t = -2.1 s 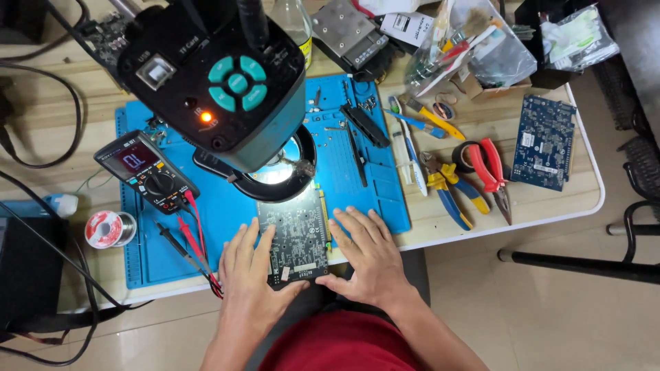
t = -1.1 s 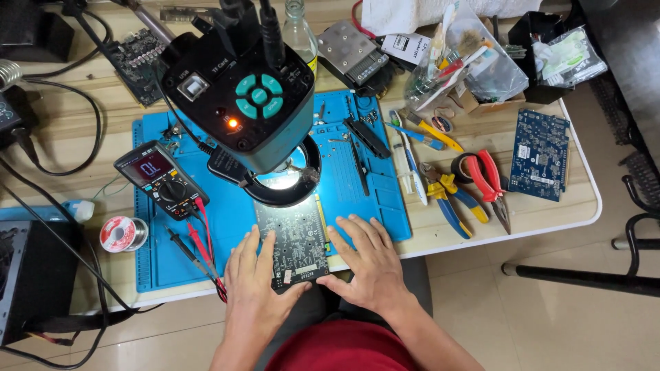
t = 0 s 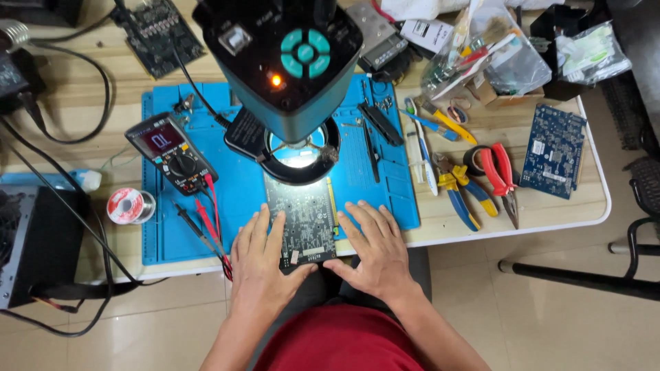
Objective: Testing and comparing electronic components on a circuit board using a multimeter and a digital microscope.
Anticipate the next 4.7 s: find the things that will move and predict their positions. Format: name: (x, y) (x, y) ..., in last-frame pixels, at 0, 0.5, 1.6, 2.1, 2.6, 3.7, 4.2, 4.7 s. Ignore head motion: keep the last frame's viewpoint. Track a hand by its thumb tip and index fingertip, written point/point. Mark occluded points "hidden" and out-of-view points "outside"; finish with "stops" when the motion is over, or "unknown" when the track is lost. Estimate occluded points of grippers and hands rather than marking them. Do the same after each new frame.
translucent flux syringe: (416, 158) (416, 158) (416, 158) (418, 166) (418, 164) (437, 176) (357, 234) (330, 219)
left hand: (312, 268)/(280, 216) (307, 280)/(277, 224) (314, 133)/(287, 109) (308, 132)/(289, 116) (307, 131)/(288, 113) (284, 186)/(237, 138) (354, 267)/(357, 221) (319, 239)/(321, 187)
right hand: (323, 262)/(338, 216) (419, 243)/(433, 218) (423, 187)/(430, 171) (422, 187)/(427, 169) (421, 184)/(427, 166) (439, 187)/(441, 183) (382, 258)/(372, 251) (335, 255)/(329, 219)

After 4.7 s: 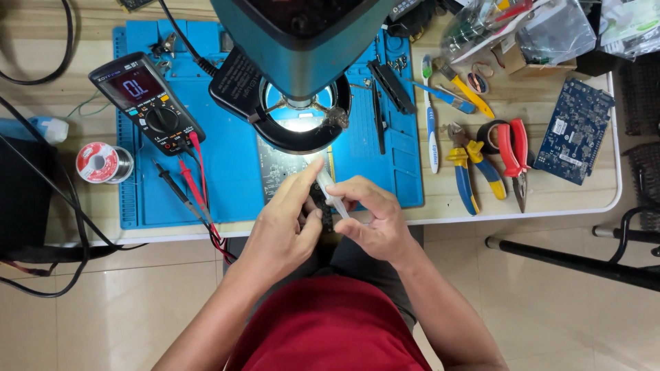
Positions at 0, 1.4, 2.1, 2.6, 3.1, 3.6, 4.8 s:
right hand: (332, 230)/(328, 190) (334, 217)/(323, 184) (337, 215)/(324, 182) stops

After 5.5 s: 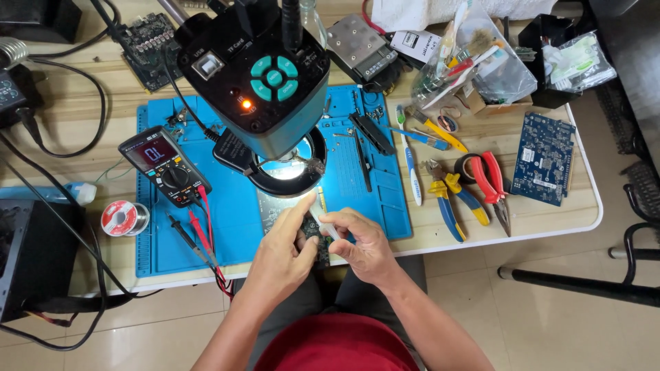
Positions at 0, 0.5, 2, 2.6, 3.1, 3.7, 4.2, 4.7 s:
translucent flux syringe: (324, 221) (391, 195) hidden (405, 189) stops
black tweezers: (363, 163) (363, 163) (363, 163) (363, 163) (358, 163) (353, 164) (355, 164) (362, 256)
left hand: (313, 238)/(311, 190) (285, 254)/(261, 212) (263, 298)/(241, 259) (248, 284)/(236, 258) (242, 280)/(232, 260) (283, 264)/(280, 246) (283, 268)/(281, 249) (287, 262)/(282, 232)
right hand: (331, 246)/(321, 217) (372, 225)/(390, 201) (309, 104)/(305, 99) (305, 165)/(303, 136) (343, 169)/(352, 176) (363, 180)/(377, 184) (375, 175)/(379, 180) (360, 246)/(358, 251)

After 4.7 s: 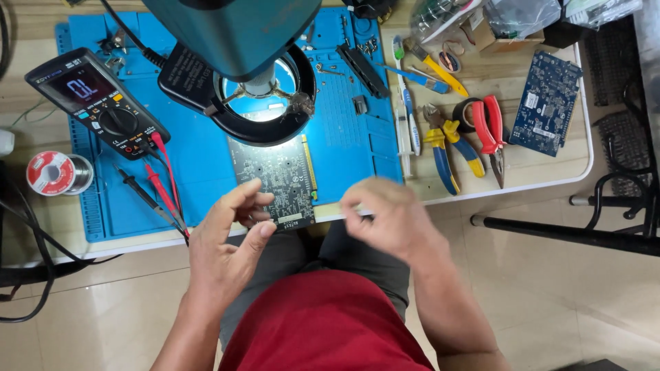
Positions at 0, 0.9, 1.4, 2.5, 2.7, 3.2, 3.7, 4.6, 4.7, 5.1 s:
black tweezers: (364, 214) (327, 116) (324, 115) (322, 118) (322, 117) (321, 117) (311, 91) stops
left hand: (270, 221)/(262, 186) (249, 183)/(229, 157) (262, 185)/(226, 148) stops
right hand: (351, 201)/(349, 206) (309, 125)/(310, 128) (309, 128)/(317, 139) (306, 129)/(317, 146) (307, 129)/(318, 145) (307, 129)/(318, 145) (293, 111)/(297, 122) (292, 112)/(290, 111) stops

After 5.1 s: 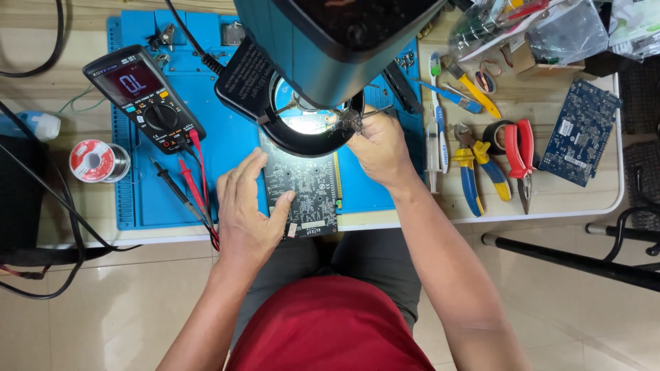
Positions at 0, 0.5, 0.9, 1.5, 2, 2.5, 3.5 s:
black tweezers: (364, 114) (353, 114) stops
right hand: (330, 121)/(328, 125) (335, 117)/(339, 132) (339, 120)/(346, 138) (340, 123)/(340, 138) (338, 123)/(340, 138) (335, 121)/(337, 134) (339, 126)/(350, 141)

